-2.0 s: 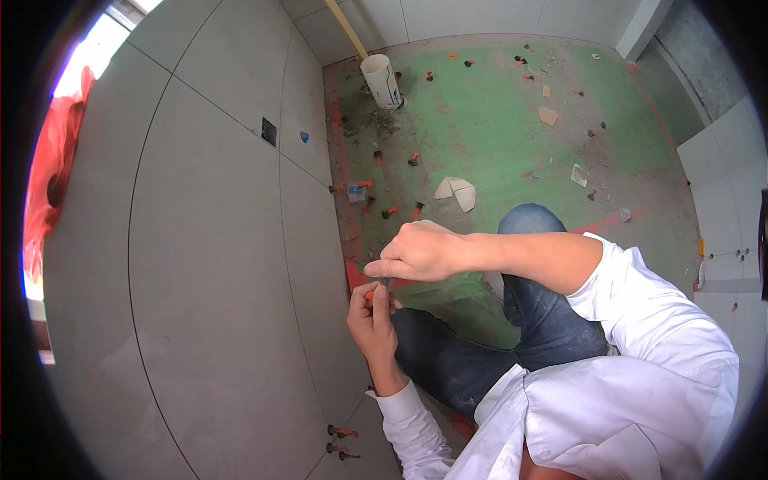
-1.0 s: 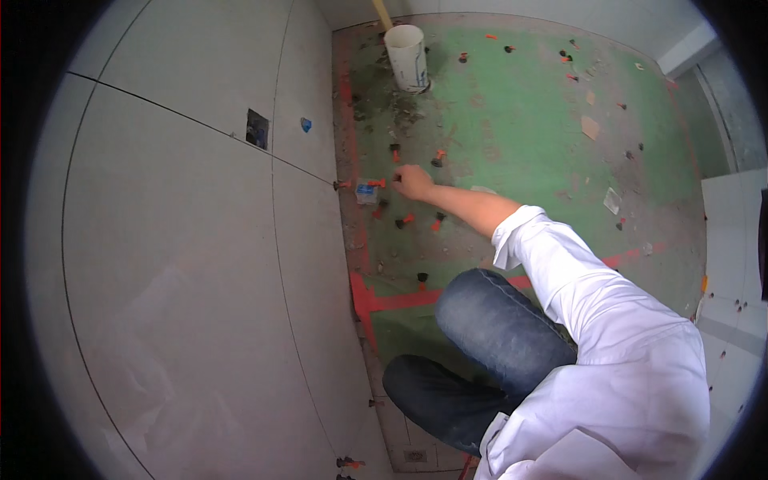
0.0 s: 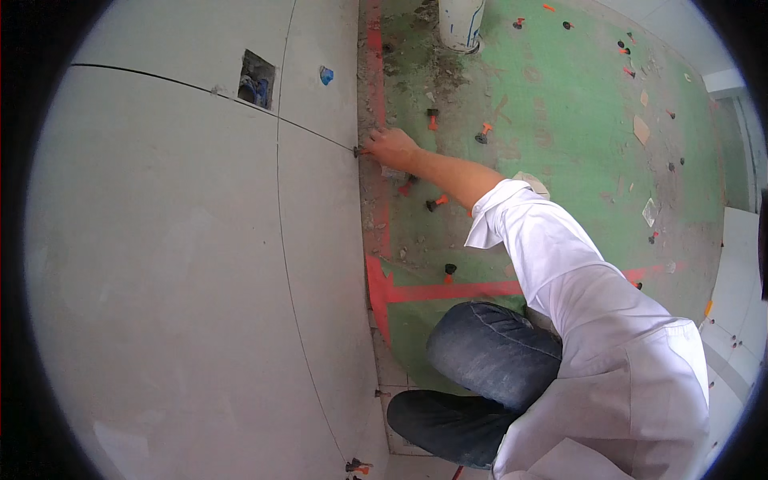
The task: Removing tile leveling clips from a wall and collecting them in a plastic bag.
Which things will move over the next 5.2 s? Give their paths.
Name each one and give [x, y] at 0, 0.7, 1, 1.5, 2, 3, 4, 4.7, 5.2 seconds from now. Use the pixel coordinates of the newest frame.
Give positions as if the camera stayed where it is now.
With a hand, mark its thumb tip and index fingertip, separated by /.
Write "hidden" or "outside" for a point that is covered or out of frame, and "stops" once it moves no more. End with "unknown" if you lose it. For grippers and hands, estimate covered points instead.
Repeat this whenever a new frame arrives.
black and orange tile leveling clip: [359, 151] [382, 133] [481, 206] hidden hidden hidden hidden hidden hidden
right hand: [372, 156]/[371, 147] [390, 141]/[393, 137] [485, 195]/[496, 199] unknown

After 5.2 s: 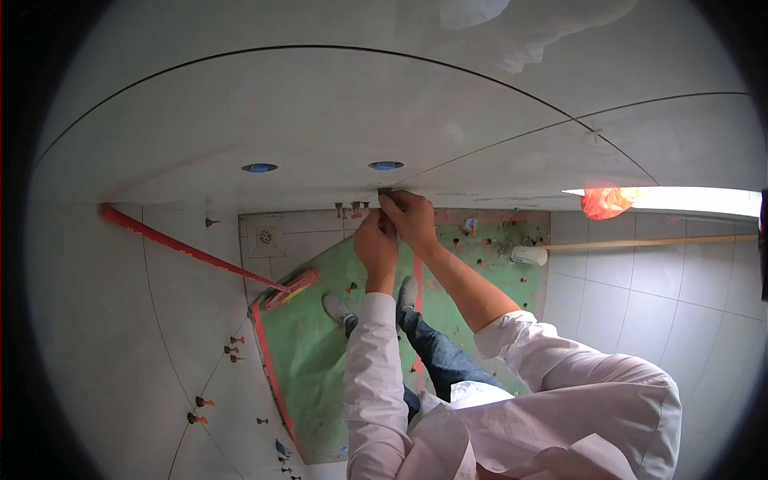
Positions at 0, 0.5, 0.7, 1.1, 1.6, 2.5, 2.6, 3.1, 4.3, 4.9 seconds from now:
red plastic bag: [607, 202] [607, 202] [607, 202] [607, 202] [602, 174] [666, 277] [626, 311] [377, 301] [355, 268] [355, 268]
black and orange tile leveling clip: [385, 194] [380, 197] [381, 197] [370, 207] [370, 207] [370, 207] [370, 207] [370, 207] [376, 202] [375, 195]
left hand: [388, 214]/[385, 215] [369, 317]/[365, 322] [363, 368]/[361, 369] [341, 345]/[342, 346] [385, 317]/[384, 318] [334, 370]/[335, 369] [328, 362]/[330, 360] [277, 361]/[278, 360] [377, 201]/[361, 210] [277, 166]/[231, 151]
right hand: [381, 198]/[387, 202] [377, 210]/[389, 209] [379, 209]/[391, 211] [529, 230]/[533, 231] [645, 153]/[662, 158] [728, 316]/[733, 298] [712, 322]/[716, 300] [433, 303]/[427, 300] [387, 193]/[372, 201] [365, 195]/[374, 201]

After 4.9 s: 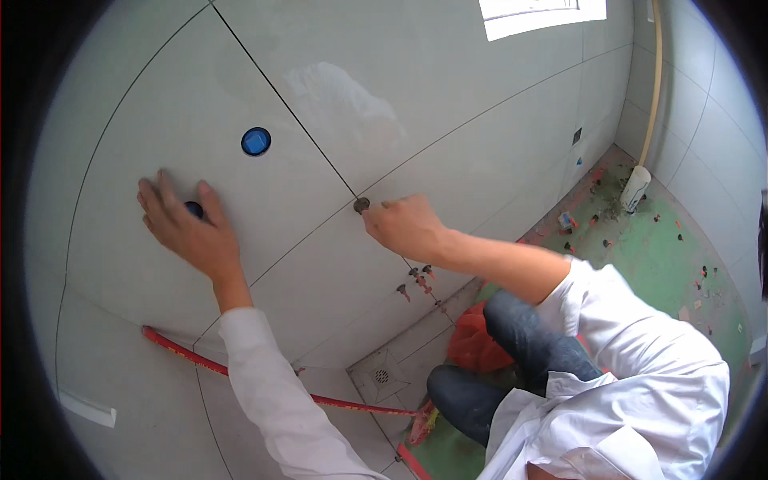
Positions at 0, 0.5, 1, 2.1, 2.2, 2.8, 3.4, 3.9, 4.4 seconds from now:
black and orange tile leveling clip: [362, 206] [395, 241] [492, 293] [480, 339] [479, 341] [482, 328] hidden hidden hidden
left hand: [201, 180]/[163, 169] [200, 202]/[172, 186] [315, 270]/[277, 264] [476, 348]/[475, 340] [475, 349]/[474, 342] [452, 348]/[446, 340] [438, 298]/[446, 297] [432, 275]/[441, 274] [441, 277]/[442, 280]
right hand: [371, 223]/[386, 223] [421, 241]/[432, 244] [500, 296]/[508, 295] [485, 336]/[487, 343] [486, 336]/[488, 342] [499, 324]/[503, 327] [433, 269]/[442, 278] [430, 263]/[432, 278] [433, 276]/[438, 279]

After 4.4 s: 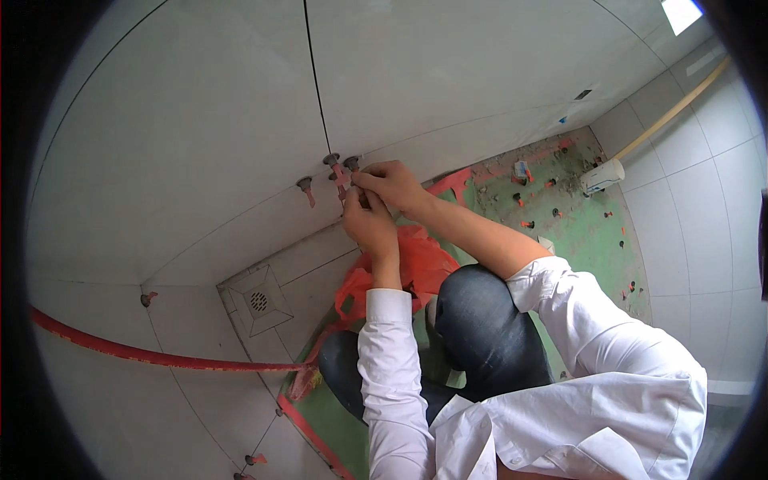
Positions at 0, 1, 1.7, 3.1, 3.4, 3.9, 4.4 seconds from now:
red plastic bag: [408, 271] [408, 271] [408, 271] [388, 272] [389, 270] [387, 273] [374, 268]
black and orange tile leveling clip: [337, 180] [339, 177] [381, 228] hidden hidden hidden hidden
left hand: [370, 180]/[369, 185] [354, 189]/[357, 195] [366, 256]/[347, 251] [351, 296]/[346, 271] [360, 290]/[355, 268] [342, 285]/[339, 268] [338, 277]/[339, 256]
right hand: [357, 175]/[362, 182] [342, 174]/[342, 180] [372, 234]/[381, 237] [427, 272]/[433, 267] [401, 290]/[398, 283] [391, 224]/[391, 216] [385, 277]/[378, 277]

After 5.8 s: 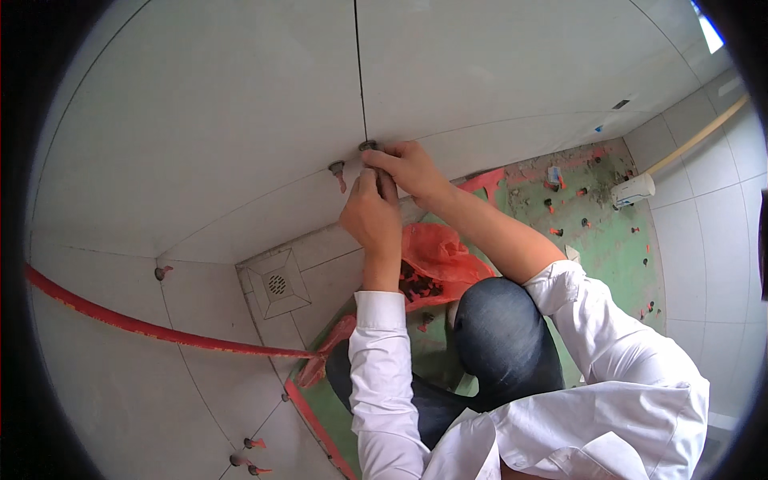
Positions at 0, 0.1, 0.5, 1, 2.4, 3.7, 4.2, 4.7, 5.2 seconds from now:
red plastic bag: [437, 266] [437, 266] [437, 266] [437, 266] [437, 266] [437, 266] [437, 266] [398, 267] [401, 274]
black and orange tile leveling clip: [368, 149] [369, 148] [394, 240] hidden hidden hidden hidden hidden hidden
black and orange tile leveling clip: [338, 173] [338, 173] [338, 173] [345, 166] [425, 276] hidden hidden hidden hidden
black and orange tile leveling clip: [377, 208] [377, 208] [377, 208] [377, 208] [377, 208] [377, 201] [372, 211] [415, 221] hidden
left hand: [385, 171]/[379, 175] [393, 182]/[386, 186] [315, 246]/[324, 258] [342, 180]/[355, 187] [342, 242]/[346, 246] [385, 226]/[379, 223] [358, 270]/[350, 267] [412, 298]/[407, 297] [379, 295]/[383, 294]
right hand: [366, 153]/[373, 168] [366, 155]/[375, 169] [398, 246]/[411, 251] [350, 163]/[332, 187] [430, 281]/[438, 278] [375, 213]/[385, 216] [367, 221]/[377, 229] [421, 233]/[424, 234] [418, 277]/[422, 273]

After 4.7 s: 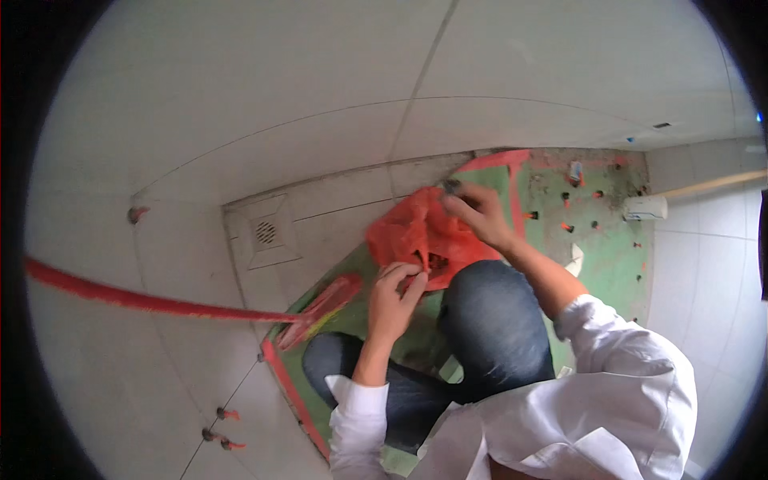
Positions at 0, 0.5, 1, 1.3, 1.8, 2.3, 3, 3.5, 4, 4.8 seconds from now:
red plastic bag: [422, 238] [421, 237] [405, 245] [405, 245] [405, 245] [405, 245] [405, 245] [405, 245] [405, 245] [406, 234]
black and orange tile leveling clip: [137, 215] [137, 215] [137, 215] [139, 209] [143, 207] [147, 206] [146, 213] [285, 236] [425, 258] hidden
left hand: [428, 274]/[420, 270] [396, 266]/[399, 265] unknown
right hand: [449, 202]/[450, 204] [432, 249]/[435, 244] [177, 200]/[191, 201] [149, 216]/[150, 195] [152, 207]/[158, 201] [166, 190]/[172, 190] [165, 180]/[172, 186] [295, 218]/[306, 216] [440, 234]/[445, 228] [441, 212]/[452, 205]

